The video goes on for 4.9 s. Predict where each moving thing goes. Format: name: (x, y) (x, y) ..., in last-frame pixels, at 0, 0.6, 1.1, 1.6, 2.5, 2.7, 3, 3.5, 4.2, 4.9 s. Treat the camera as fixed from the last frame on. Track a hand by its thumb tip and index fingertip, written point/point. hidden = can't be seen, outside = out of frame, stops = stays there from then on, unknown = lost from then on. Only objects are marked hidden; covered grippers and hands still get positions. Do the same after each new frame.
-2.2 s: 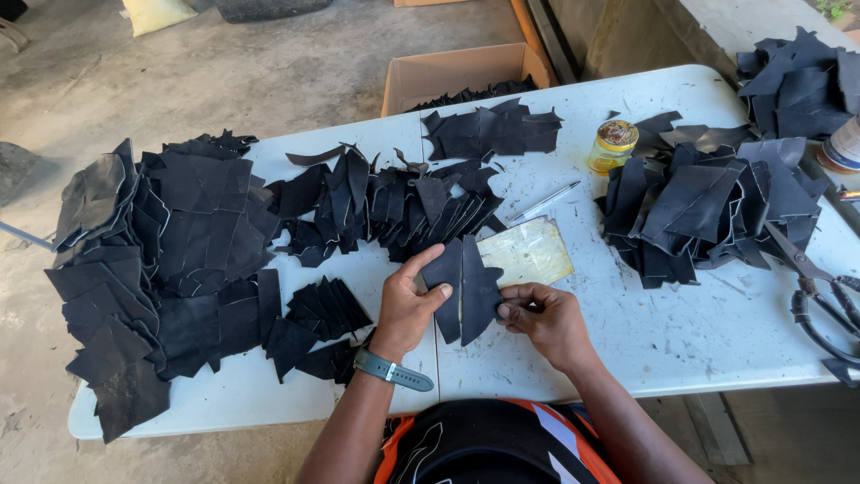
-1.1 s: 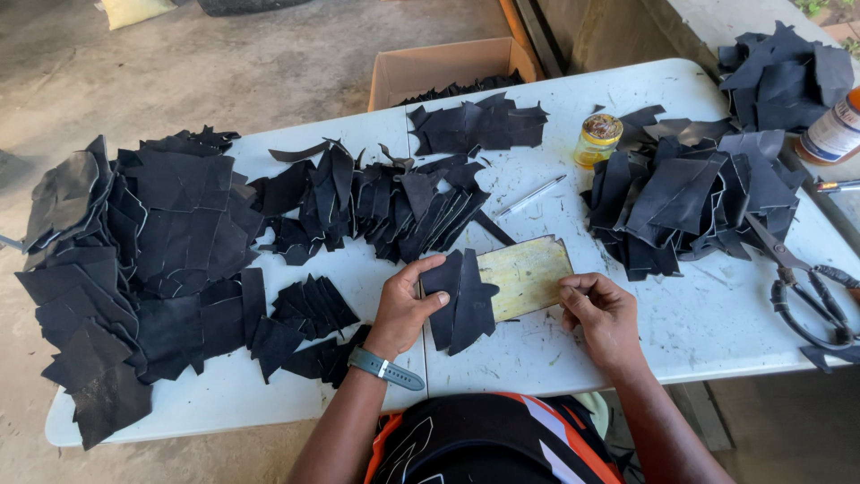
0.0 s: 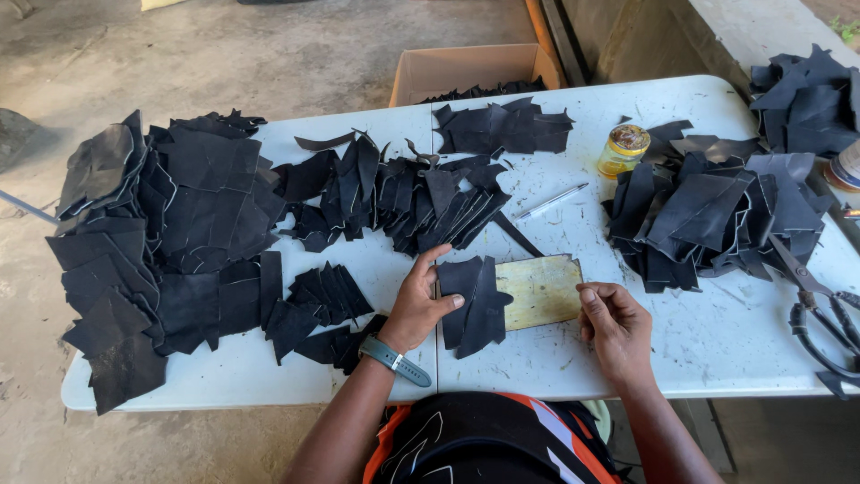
black leather piece with center seam: (472, 304) (473, 305) (475, 307) (475, 307) (487, 297) (493, 297) (503, 310) (501, 308) (517, 321) (506, 316)
yellowish rectangular plate: (535, 292) (572, 270) stops
left hand: (462, 300)/(452, 245) (465, 302)/(469, 265) (464, 303)/(458, 250) (465, 304)/(461, 260) (469, 275)/(467, 258) (485, 294)/(486, 267) (492, 301)/(491, 266) (499, 299)/(493, 273) (506, 282)/(508, 272) (505, 285)/(502, 264)
right hand: (587, 293)/(579, 293) (536, 320)/(534, 308) (539, 319)/(535, 307) (537, 317)/(534, 299) (496, 300)/(495, 269) (503, 303)/(501, 281) (517, 310)/(509, 294) (508, 305)/(513, 295) (537, 285)/(533, 283) (522, 291)/(523, 289)

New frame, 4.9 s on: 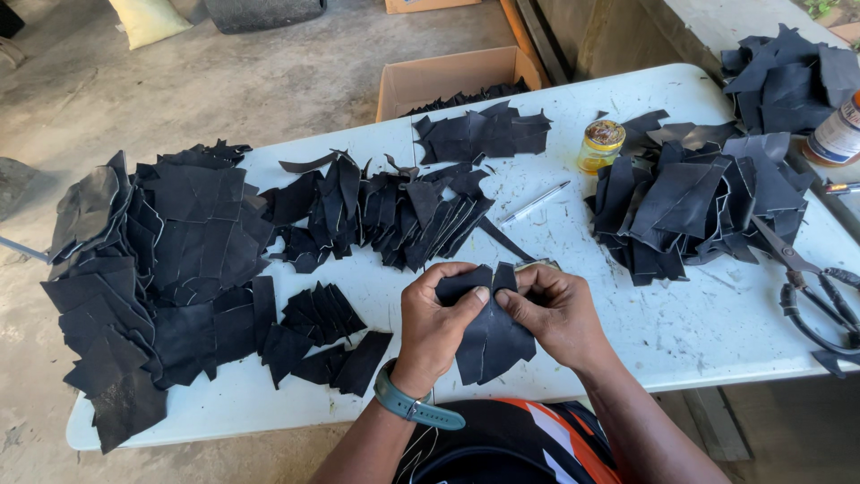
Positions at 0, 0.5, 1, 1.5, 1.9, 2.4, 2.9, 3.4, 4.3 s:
black leather piece with center seam: (489, 324) (485, 329) (490, 333) (497, 338) (502, 317) (497, 307) (498, 316) (498, 295) (499, 303)
left hand: (485, 293)/(481, 273) (484, 297)/(485, 281) (483, 291)/(482, 274) (494, 292)/(489, 274) (496, 311)/(486, 270) (488, 310)/(468, 256) (484, 341)/(491, 281) (486, 300)/(474, 251) (489, 325)/(486, 275)
right hand: (504, 297)/(505, 295) (503, 303)/(499, 292) (508, 291)/(504, 285) (509, 298)/(510, 292) (523, 273)/(523, 265) (519, 321)/(509, 317) (527, 335)/(519, 340) (516, 305)/(519, 323) (510, 329)/(502, 323)

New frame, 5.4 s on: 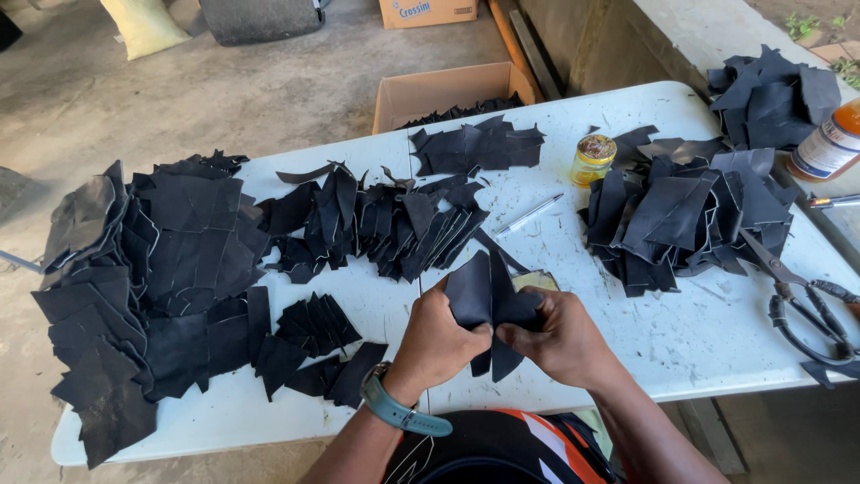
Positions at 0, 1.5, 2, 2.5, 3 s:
black leather piece with center seam: (492, 305) (493, 293) (492, 275) stops
right hand: (502, 331)/(503, 325) (506, 342)/(504, 337) (507, 335)/(499, 305) stops

